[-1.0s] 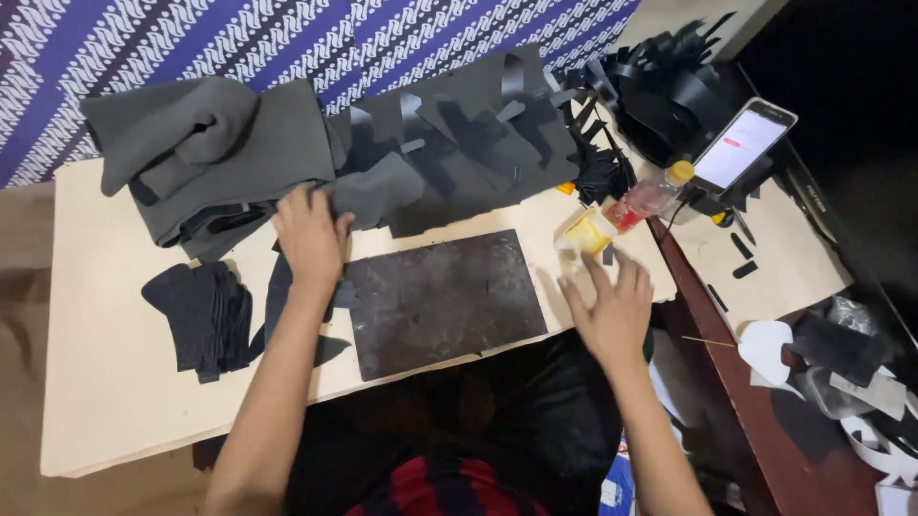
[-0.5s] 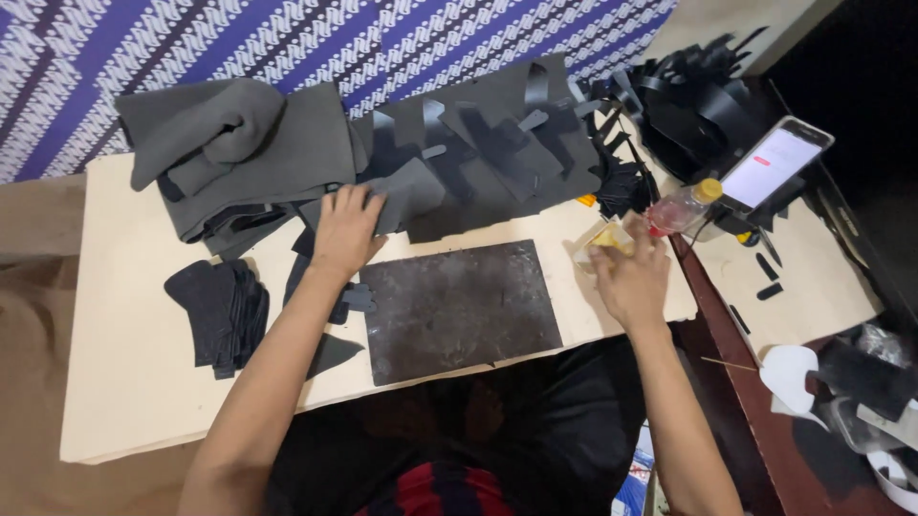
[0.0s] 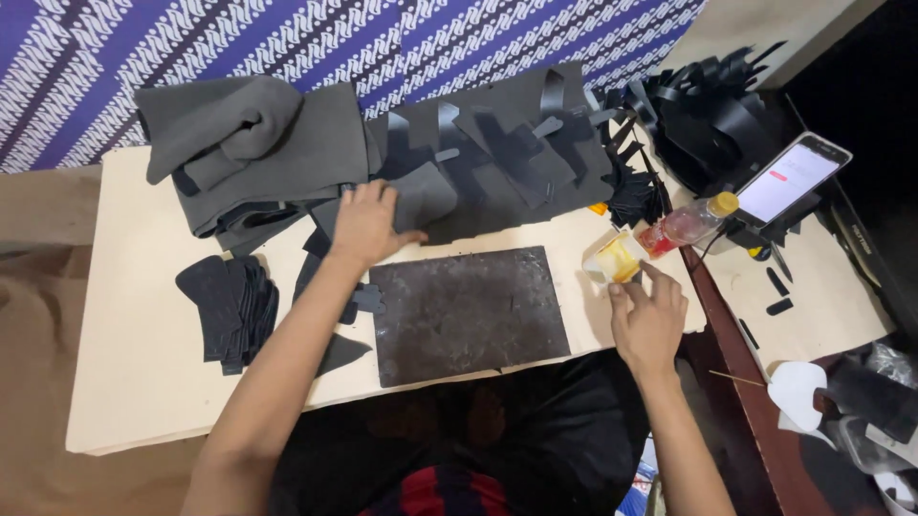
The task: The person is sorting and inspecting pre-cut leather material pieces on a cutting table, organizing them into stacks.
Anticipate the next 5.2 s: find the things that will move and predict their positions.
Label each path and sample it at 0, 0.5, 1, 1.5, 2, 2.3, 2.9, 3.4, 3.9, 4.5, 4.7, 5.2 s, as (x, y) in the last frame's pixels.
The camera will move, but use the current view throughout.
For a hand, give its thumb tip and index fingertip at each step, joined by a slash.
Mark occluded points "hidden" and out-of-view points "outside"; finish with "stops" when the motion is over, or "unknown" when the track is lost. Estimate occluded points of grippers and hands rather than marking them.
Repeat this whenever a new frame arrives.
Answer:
grey rounded fabric piece: (402, 201) (392, 206) (399, 144) (393, 138) (319, 132) (389, 183) (399, 216) stops
black angular leather cutout with tab: hidden hidden hidden hidden hidden hidden (323, 306) (441, 348) (473, 376) (478, 387) (478, 386) (465, 362)
left hand: (423, 236)/(394, 197) (409, 238)/(409, 205) (394, 158)/(384, 147) (394, 152)/(394, 141) (301, 139)/(291, 133) (412, 219)/(413, 180) (320, 296)/(298, 283) (398, 403)/(449, 394) (465, 377)/(476, 358) (467, 372)/(481, 348) (462, 370)/(479, 347) (440, 339)/(436, 341)
right hand: (612, 286)/(622, 289) (631, 291)/(642, 300) (604, 284)/(630, 252) (560, 300)/(594, 263) (557, 296)/(596, 262) (544, 298)/(582, 261) (552, 326)/(588, 289) (556, 337)/(560, 273) (486, 363)/(569, 284) (495, 390)/(479, 348) (503, 390)/(481, 350) (562, 411)/(608, 327)

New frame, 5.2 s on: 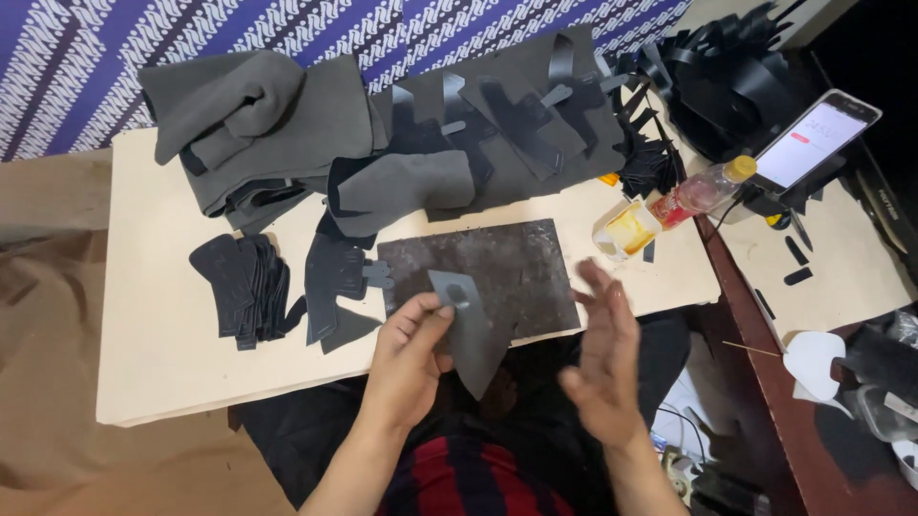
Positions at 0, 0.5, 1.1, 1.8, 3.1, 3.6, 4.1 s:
black angular leather cutout with tab: (472, 330) (465, 303) (446, 299) (431, 296) (446, 324) (511, 334) (573, 307)
left hand: (447, 308)/(443, 309) (459, 333)/(464, 309) (461, 325)/(465, 292) (436, 311)/(445, 293) (462, 336)/(478, 323) (509, 367)/(534, 355) (378, 213)/(363, 191)
right hand: (569, 372)/(615, 287) (521, 336)/(605, 277) (508, 379)/(495, 339) (582, 411)/(557, 338) (569, 322)/(591, 267) (538, 338)/(553, 279) (602, 330)/(680, 269)

